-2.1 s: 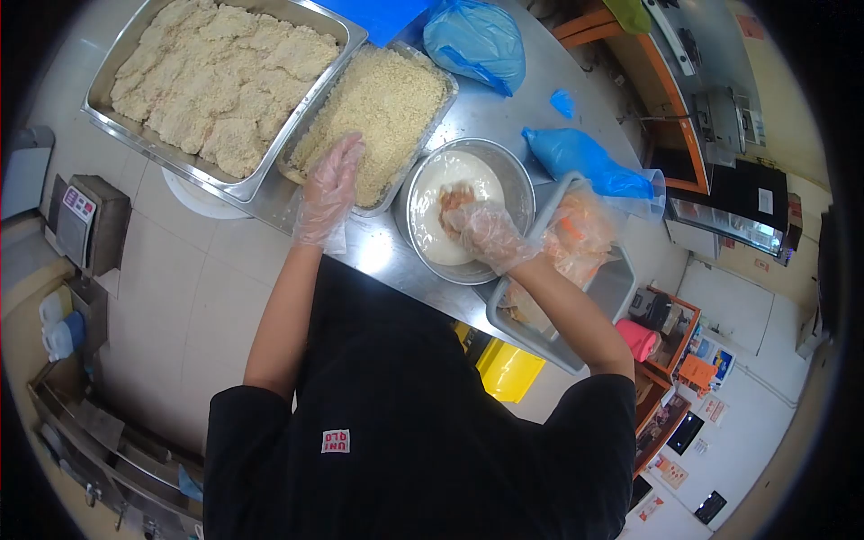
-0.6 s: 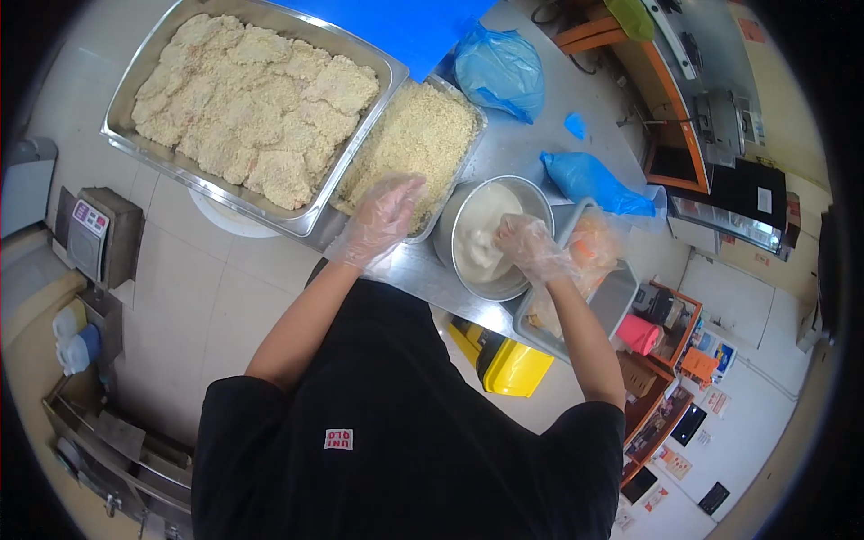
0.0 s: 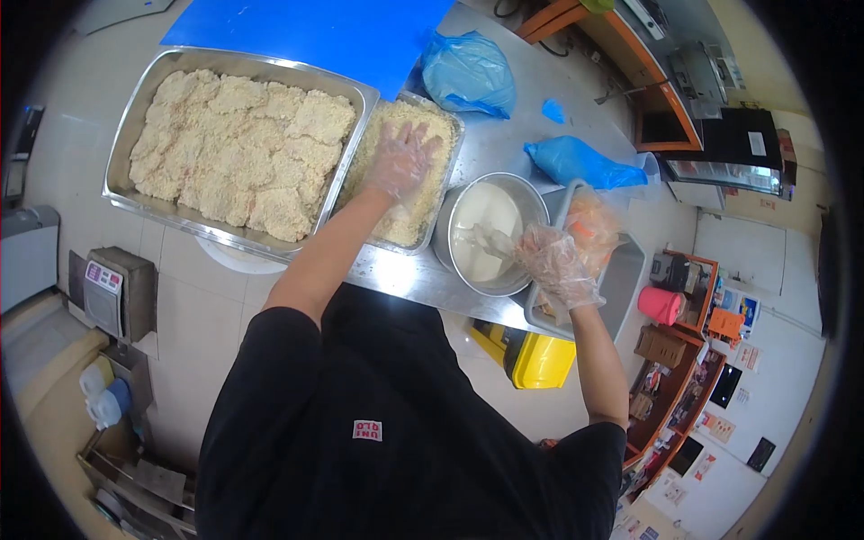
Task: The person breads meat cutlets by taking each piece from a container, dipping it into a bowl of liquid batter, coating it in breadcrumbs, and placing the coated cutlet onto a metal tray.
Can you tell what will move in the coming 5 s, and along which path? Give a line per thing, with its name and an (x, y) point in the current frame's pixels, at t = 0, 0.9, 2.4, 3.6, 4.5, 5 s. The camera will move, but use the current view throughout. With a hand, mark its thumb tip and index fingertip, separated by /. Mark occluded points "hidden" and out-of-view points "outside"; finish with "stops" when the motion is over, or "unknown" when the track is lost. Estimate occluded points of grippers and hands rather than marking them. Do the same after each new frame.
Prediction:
chicken cutlet: (495, 242) (538, 233) (501, 214) (494, 222) (429, 140) (392, 148)
left hand: (430, 160)/(437, 135) (419, 184)/(415, 147) (400, 214)/(388, 178) (395, 212)/(389, 178) (409, 225)/(359, 167) (390, 208)/(364, 187)
right hand: (519, 249)/(527, 251) (567, 247)/(574, 251) (520, 222)/(533, 227) (528, 228)/(536, 244) (452, 166)/(459, 161) (517, 215)/(527, 215)

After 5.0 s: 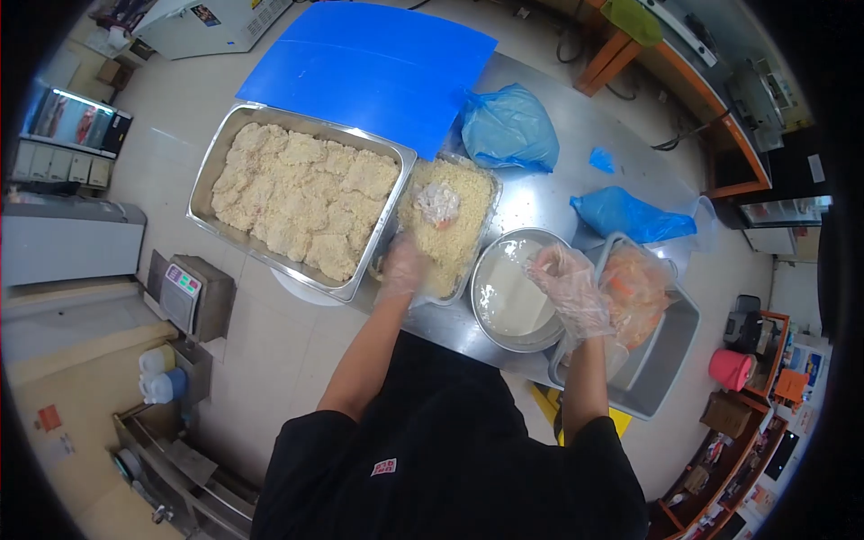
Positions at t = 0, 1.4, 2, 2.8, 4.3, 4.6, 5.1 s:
chicken cutlet: (437, 204) hidden (433, 232) (432, 227) (385, 207) (341, 213) hidden
left hand: (433, 259)/(412, 238) (451, 234)/(443, 191) (437, 240)/(439, 208) (457, 226)/(448, 211) (361, 212)/(355, 192) (334, 204)/(328, 186) (414, 252)/(417, 231)
right hand: (529, 271)/(541, 271) (541, 291)/(551, 291) (546, 298)/(556, 300) (547, 306)/(558, 305) (543, 308)/(553, 311) (546, 322)/(556, 324) (598, 356)/(599, 350)

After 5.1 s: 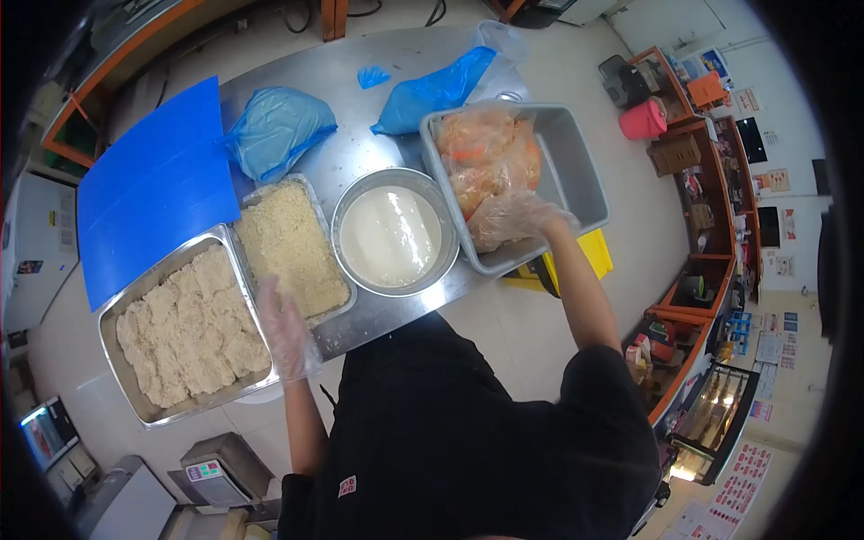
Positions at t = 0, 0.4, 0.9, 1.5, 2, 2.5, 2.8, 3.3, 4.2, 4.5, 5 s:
chicken cutlet: hidden hidden hidden (522, 218) (530, 201) (524, 185) (535, 189) (534, 203) (540, 185) (530, 181) (527, 193)
left hand: (286, 295)/(273, 278) (302, 294)/(295, 280) stops
right hand: (507, 219)/(505, 214) (486, 233)/(484, 226) (485, 238)/(484, 232) (517, 226)/(514, 207) (543, 194)/(544, 190) (532, 181)/(527, 180) (532, 187)/(525, 173) (532, 184)/(523, 180) (545, 169)/(537, 171) (535, 190)/(536, 173) (525, 183)/(525, 181)

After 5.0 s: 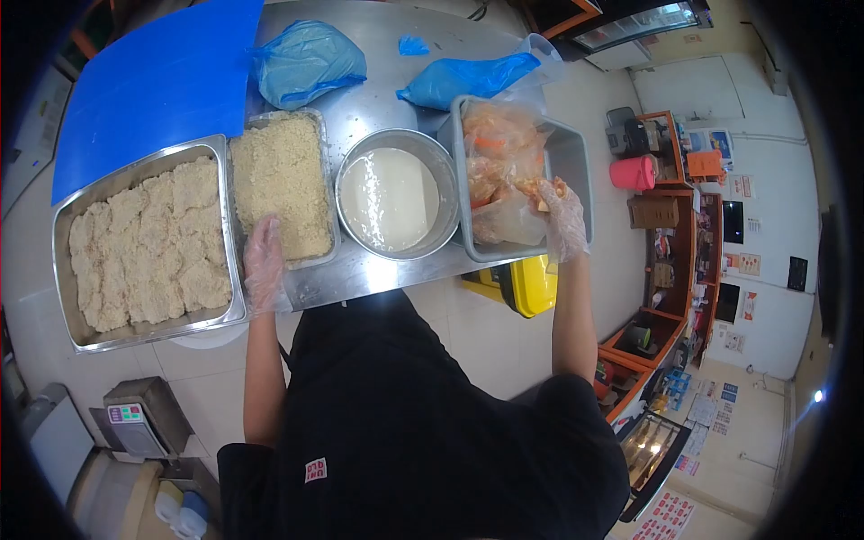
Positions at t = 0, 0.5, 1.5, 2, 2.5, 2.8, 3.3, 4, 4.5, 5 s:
chicken cutlet: (537, 194) (531, 208) (533, 205) (535, 211) (532, 179) (432, 157) (380, 209) (370, 179) (391, 204) (393, 184)
right hand: (539, 185)/(538, 183) (524, 212)/(528, 199) (531, 197)/(532, 199) (539, 206)/(546, 207) (549, 180)/(550, 175) (463, 150)/(461, 138) (391, 222)/(384, 222) (387, 166)/(392, 168) (390, 217)/(388, 210) (387, 177)/(393, 176)

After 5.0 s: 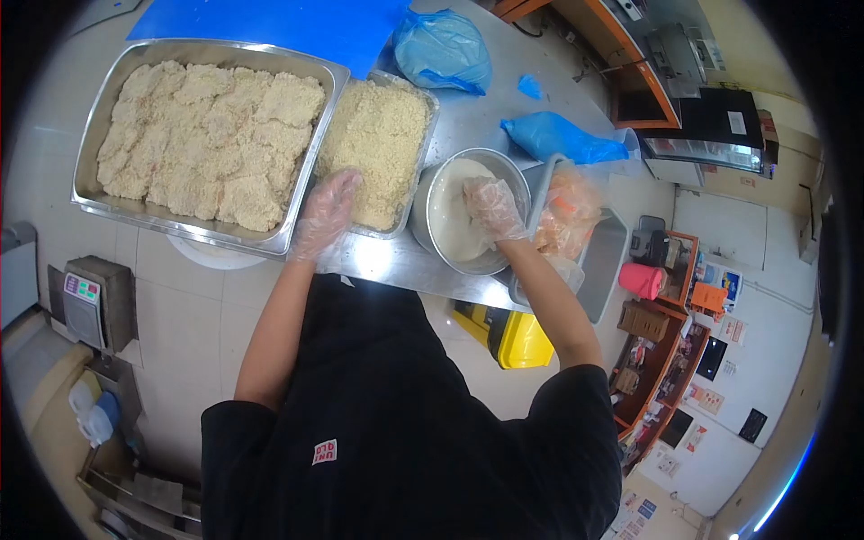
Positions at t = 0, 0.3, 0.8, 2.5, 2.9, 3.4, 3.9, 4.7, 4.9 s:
chicken cutlet: (471, 200) (474, 196) (545, 200) (487, 202) (486, 208) (476, 210) (486, 204) (490, 198) (453, 146)
left hand: (353, 184)/(354, 173) (354, 185)/(355, 174) (406, 197)/(415, 170) (374, 205)/(366, 169) (369, 203)/(362, 169) (372, 199)/(357, 160) (372, 199)/(357, 160) (376, 196)/(338, 156) (385, 202)/(325, 161)
right hand: (470, 191)/(473, 193) (506, 212)/(499, 207) (594, 222)/(590, 209) (528, 199)/(532, 197) (526, 224)/(514, 220) (510, 220)/(509, 218) (526, 219)/(526, 218) (529, 197)/(528, 196) (500, 149)/(493, 146)

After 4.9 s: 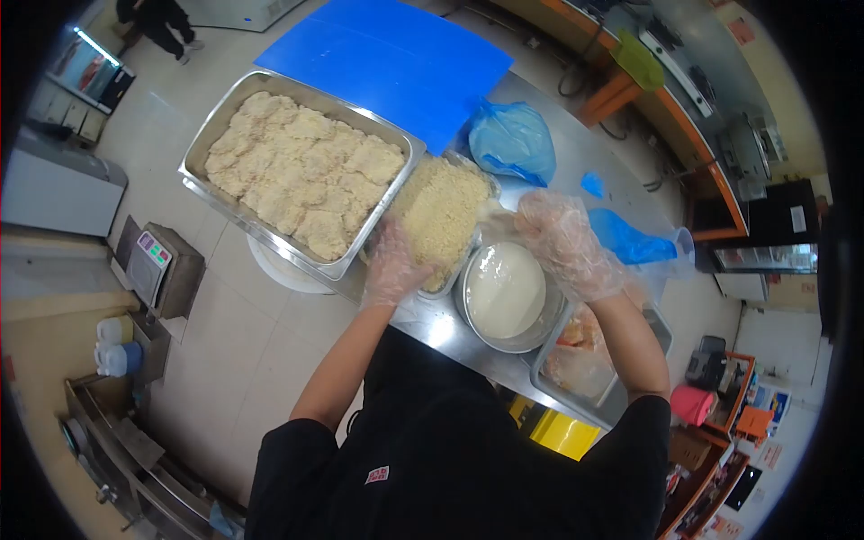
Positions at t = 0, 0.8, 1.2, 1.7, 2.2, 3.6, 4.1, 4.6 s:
chicken cutlet: (498, 224) (439, 207) (439, 207) hidden hidden (440, 210) (428, 225) hidden
left hand: (435, 265)/(392, 217) (427, 245)/(403, 224) (430, 252)/(403, 221) (425, 241)/(407, 218) (474, 213)/(456, 176) (463, 213)/(474, 186) (463, 208)/(462, 196) (459, 221)/(462, 194)
right hand: (524, 223)/(519, 220) (531, 283)/(542, 280) (526, 288)/(537, 286) (525, 290)/(535, 287) (519, 293)/(531, 293) (522, 302)/(530, 302) stops

